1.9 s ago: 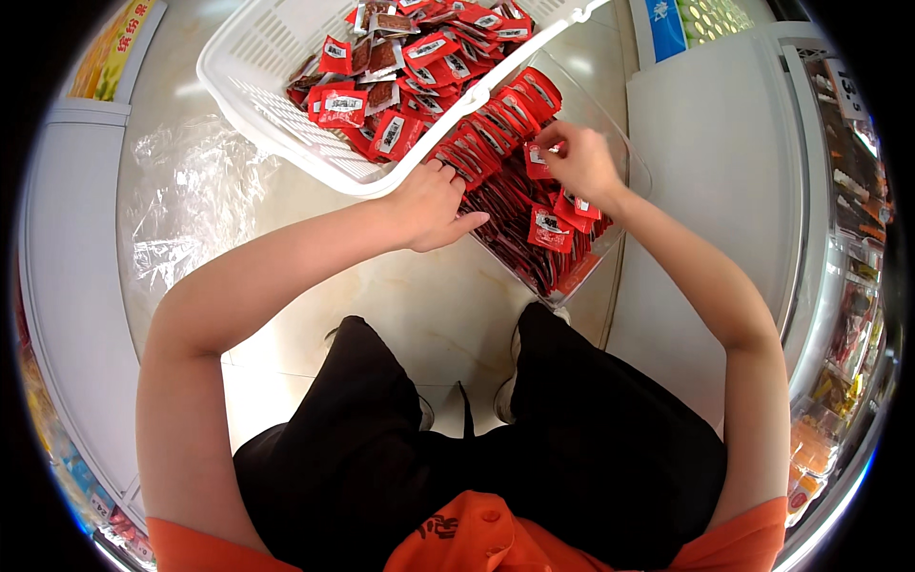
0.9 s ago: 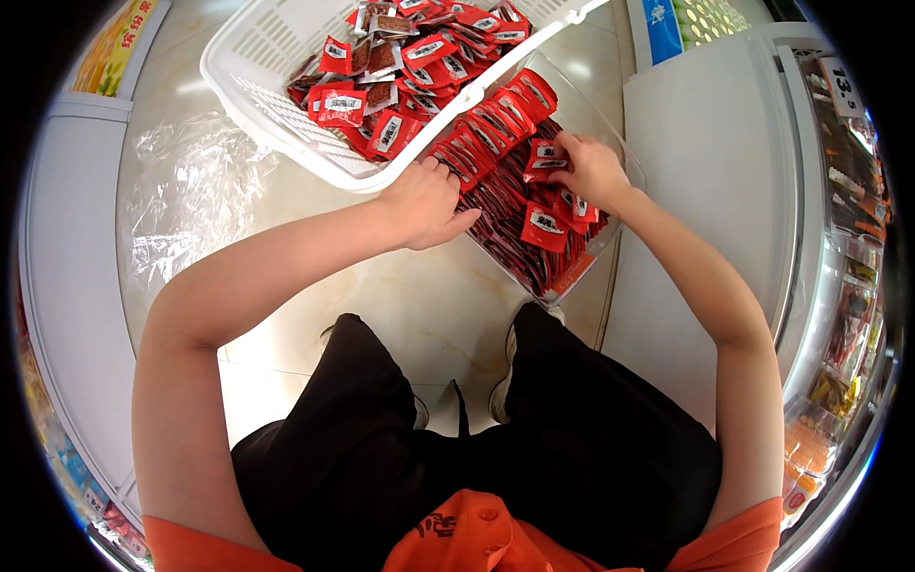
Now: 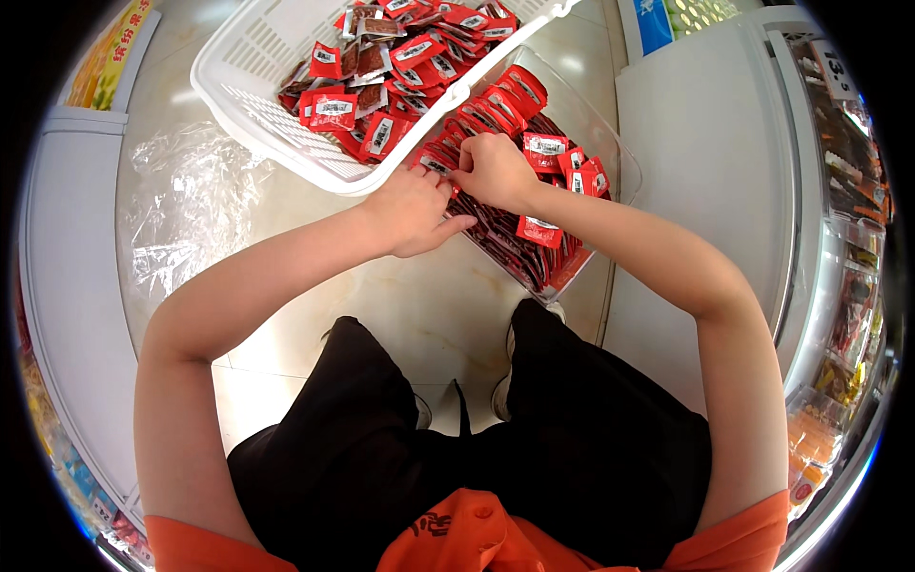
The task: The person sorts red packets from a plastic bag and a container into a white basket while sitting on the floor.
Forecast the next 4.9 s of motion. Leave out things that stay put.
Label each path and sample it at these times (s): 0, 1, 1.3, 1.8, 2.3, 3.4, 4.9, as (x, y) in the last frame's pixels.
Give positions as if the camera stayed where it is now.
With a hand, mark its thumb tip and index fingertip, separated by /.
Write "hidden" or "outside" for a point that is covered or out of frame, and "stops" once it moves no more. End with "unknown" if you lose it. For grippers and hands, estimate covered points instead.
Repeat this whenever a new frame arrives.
red snack packet: (545, 152) (461, 184) (430, 170) hidden hidden hidden hidden
red snack packet: (539, 229) (539, 229) (539, 229) (531, 223) (491, 208) hidden hidden
red snack packet: (573, 162) (573, 162) (573, 162) (573, 162) (573, 162) (555, 175) (511, 190)
left hand: (463, 224)/(428, 196) (476, 226)/(430, 209) (471, 228)/(416, 229) (472, 217)/(431, 193) (468, 221)/(421, 208) (478, 227)/(437, 194) (477, 231)/(431, 201)
right hand: (458, 176)/(468, 173) (485, 197)/(496, 186) (455, 184)/(464, 170) (542, 233)/(539, 203) (498, 220)/(507, 200) (554, 181)/(549, 166) (522, 204)/(525, 188)

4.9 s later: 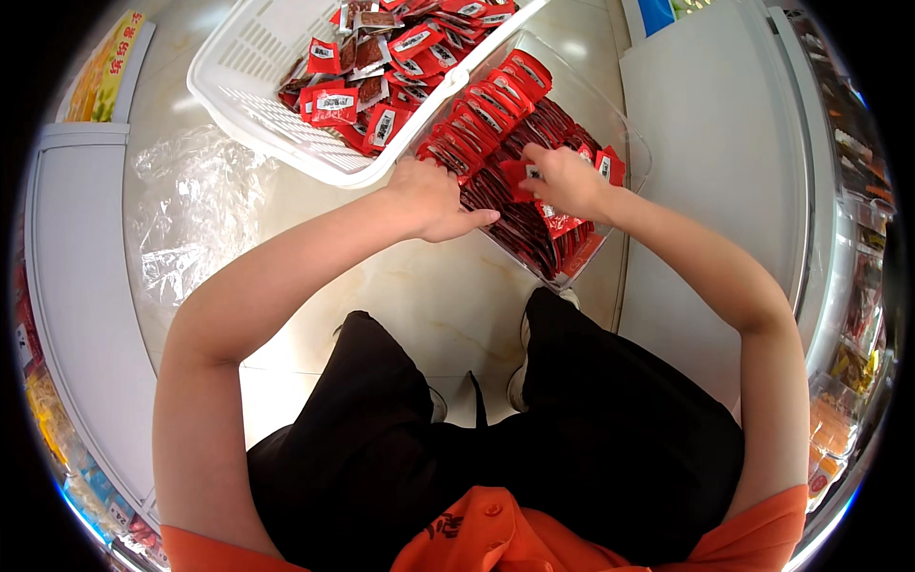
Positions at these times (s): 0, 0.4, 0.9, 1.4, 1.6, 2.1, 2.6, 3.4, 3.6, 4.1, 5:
red snack packet: (520, 176) (469, 174) (435, 156) hidden hidden hidden hidden hidden hidden hidden hidden
red snack packet: (560, 217) (560, 217) (560, 217) (558, 216) (524, 197) (468, 189) (432, 160) hidden hidden hidden hidden
red snack packet: hidden (586, 162) (586, 162) (586, 162) (586, 162) (586, 162) (586, 162) (543, 157) (532, 166) (430, 150) hidden
red snack packet: (609, 166) (609, 166) (609, 166) (609, 166) (609, 166) (609, 166) (609, 166) (609, 166) hidden hidden (597, 194)
left hand: (488, 219)/(439, 190) (491, 222)/(433, 220) (491, 225)/(426, 217) (488, 217)/(436, 200) (485, 215)/(434, 195) (471, 215)/(430, 186) (477, 253)/(432, 213) (505, 228)/(447, 191) (506, 228)/(448, 179) (499, 232)/(453, 184) (496, 229)/(440, 203)
right hand: (533, 190)/(535, 173) (496, 177)/(499, 172) (456, 167)/(462, 159) (571, 208)/(566, 197) (541, 204)/(541, 192) (483, 197)/(488, 194) (454, 163)/(463, 161) (556, 157)/(555, 139) (545, 162)/(544, 148) (452, 151)/(452, 144) (607, 187)/(603, 173)

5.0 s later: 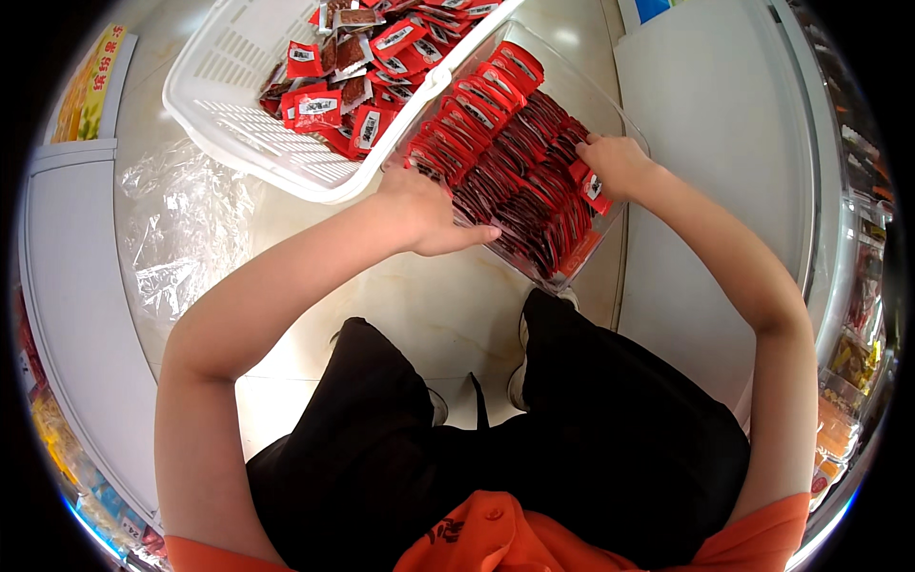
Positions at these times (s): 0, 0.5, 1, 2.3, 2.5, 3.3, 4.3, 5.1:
red snack packet: (592, 187) (567, 173) (467, 203) hidden hidden hidden hidden hidden
red snack packet: hidden hidden (591, 161) (586, 164) (588, 175) (453, 206) (436, 193) hidden
left hand: (488, 231)/(430, 205) (446, 182)/(414, 196) (443, 200)/(417, 191) (432, 241)/(445, 193) (429, 244)/(445, 201) (452, 219)/(414, 190) (418, 220)/(421, 169) (374, 71)/(382, 5)
right hand: (602, 181)/(597, 166) (567, 178)/(566, 157) (470, 208)/(470, 205) (592, 160)/(585, 147) (597, 160)/(595, 154) (477, 213)/(471, 206) (445, 201)/(452, 198) (467, 251)/(477, 250)

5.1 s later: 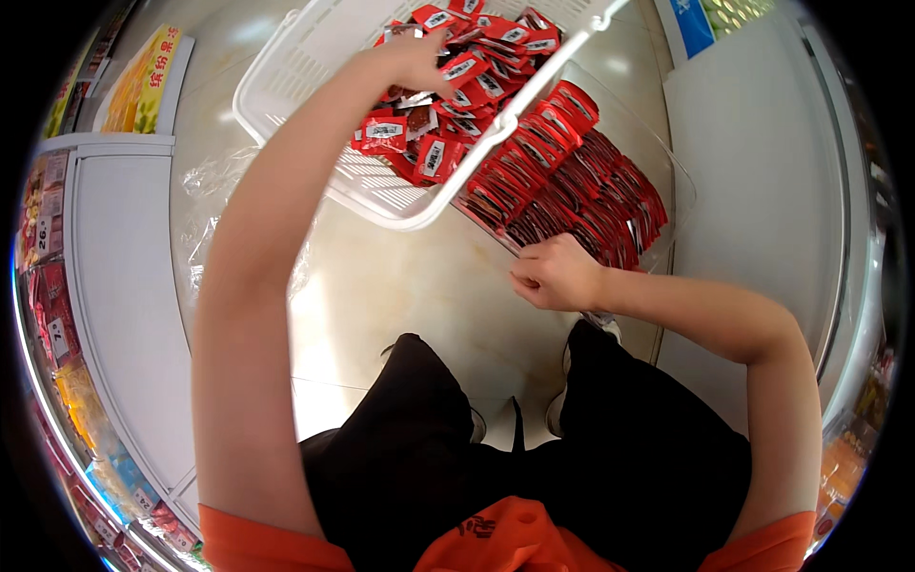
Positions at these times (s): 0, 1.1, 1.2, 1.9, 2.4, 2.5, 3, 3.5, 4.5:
bunch of red snack packets: hidden hidden hidden (507, 46) (500, 41) (483, 23) (459, 154) (443, 184) (468, 225)
red snack packet: hidden hidden hidden hidden hidden hidden (548, 195) (619, 136) (609, 129)
red snack packet: hidden hidden hidden hidden hidden hidden (504, 110) (472, 111) (520, 159)
left hand: (441, 100)/(447, 34) (467, 65)/(483, 50) (468, 65)/(484, 48) (503, 75)/(532, 39) (480, 50)/(505, 18) (465, 31)/outside (440, 147)/(493, 133) (443, 169)/(482, 129) (470, 199)/(510, 191)
right hand: (523, 281)/(533, 280) (523, 288)/(536, 287) (522, 287)/(537, 286) (518, 291)/(535, 290) (520, 292)/(532, 288) (527, 267)/(542, 268) (559, 178)/(538, 142) (637, 147)/(631, 122) (629, 142)/(625, 140)

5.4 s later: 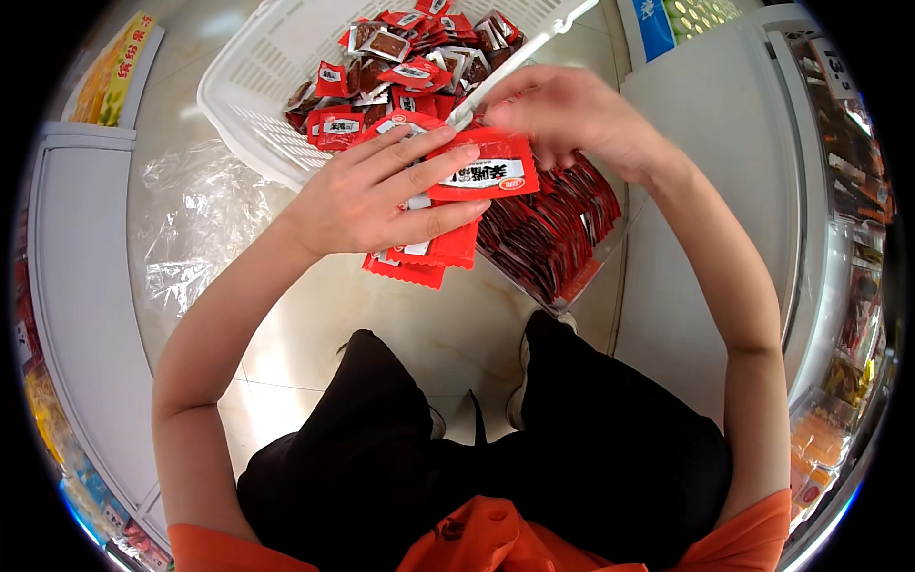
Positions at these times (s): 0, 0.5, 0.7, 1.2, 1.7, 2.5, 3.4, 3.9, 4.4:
bunch of red snack packets: (426, 229) (430, 200) (427, 196) (422, 199) (421, 200) (424, 205) (425, 215) (481, 246) (523, 166)
red snack packet: (483, 167) (568, 210) (555, 199) (565, 219) (569, 201) (563, 130) (571, 135) (571, 135) hidden
red snack packet: hidden hidden hidden hidden hidden hidden hidden (461, 148) (585, 69)
left hand: (433, 205)/(468, 200) (425, 176)/(465, 155) (423, 176)/(465, 150) (422, 176)/(461, 152) (421, 178)/(459, 151) (424, 180)/(461, 157) (422, 192)/(435, 188) (477, 243)/(482, 253) (454, 177)/(470, 66)
right hand: (498, 121)/(501, 122) (570, 189)/(557, 178) (579, 192)/(582, 185) (582, 211)/(563, 182) (588, 189)/(593, 190) (583, 141)/(583, 141) (458, 182)/(428, 143) (485, 154)/(451, 182) (540, 92)/(514, 97)

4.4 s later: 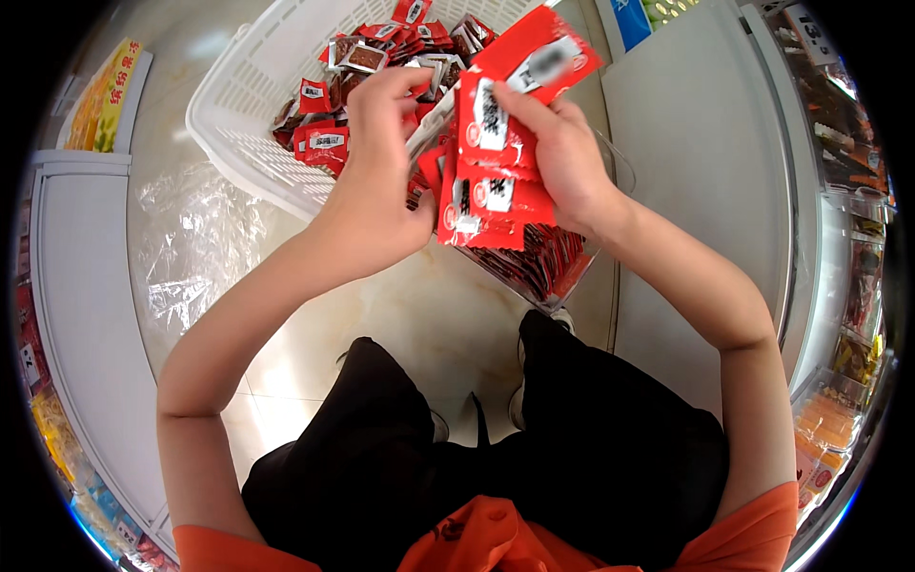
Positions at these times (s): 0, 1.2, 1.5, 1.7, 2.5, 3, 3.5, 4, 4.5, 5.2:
bunch of red snack packets: (493, 164) (399, 119) (399, 113) (401, 118) (398, 132) (413, 122) (411, 125) (420, 119) (411, 127) (406, 126)
red snack packet: (540, 60) (559, 139) (548, 134) (542, 133) (527, 141) (527, 141) hidden hidden hidden hidden
left hand: (427, 182)/(430, 72) (364, 68)/(444, 74) (372, 93)/(414, 90) (379, 111)/(409, 107) (384, 83)/(428, 99) (377, 68)/(440, 95) (376, 66)/(435, 85) (386, 71)/(435, 89) (388, 75)/(431, 88) (368, 66)/(432, 94)
right hand: (503, 89)/(480, 98) (579, 139)/(580, 142) (565, 139)/(568, 143) (554, 137)/(562, 140) (487, 107)/(480, 86) (444, 88)/(464, 74) (445, 120)/(433, 71) (461, 105)/(442, 73) (436, 130)/(422, 78) (414, 133)/(419, 93)

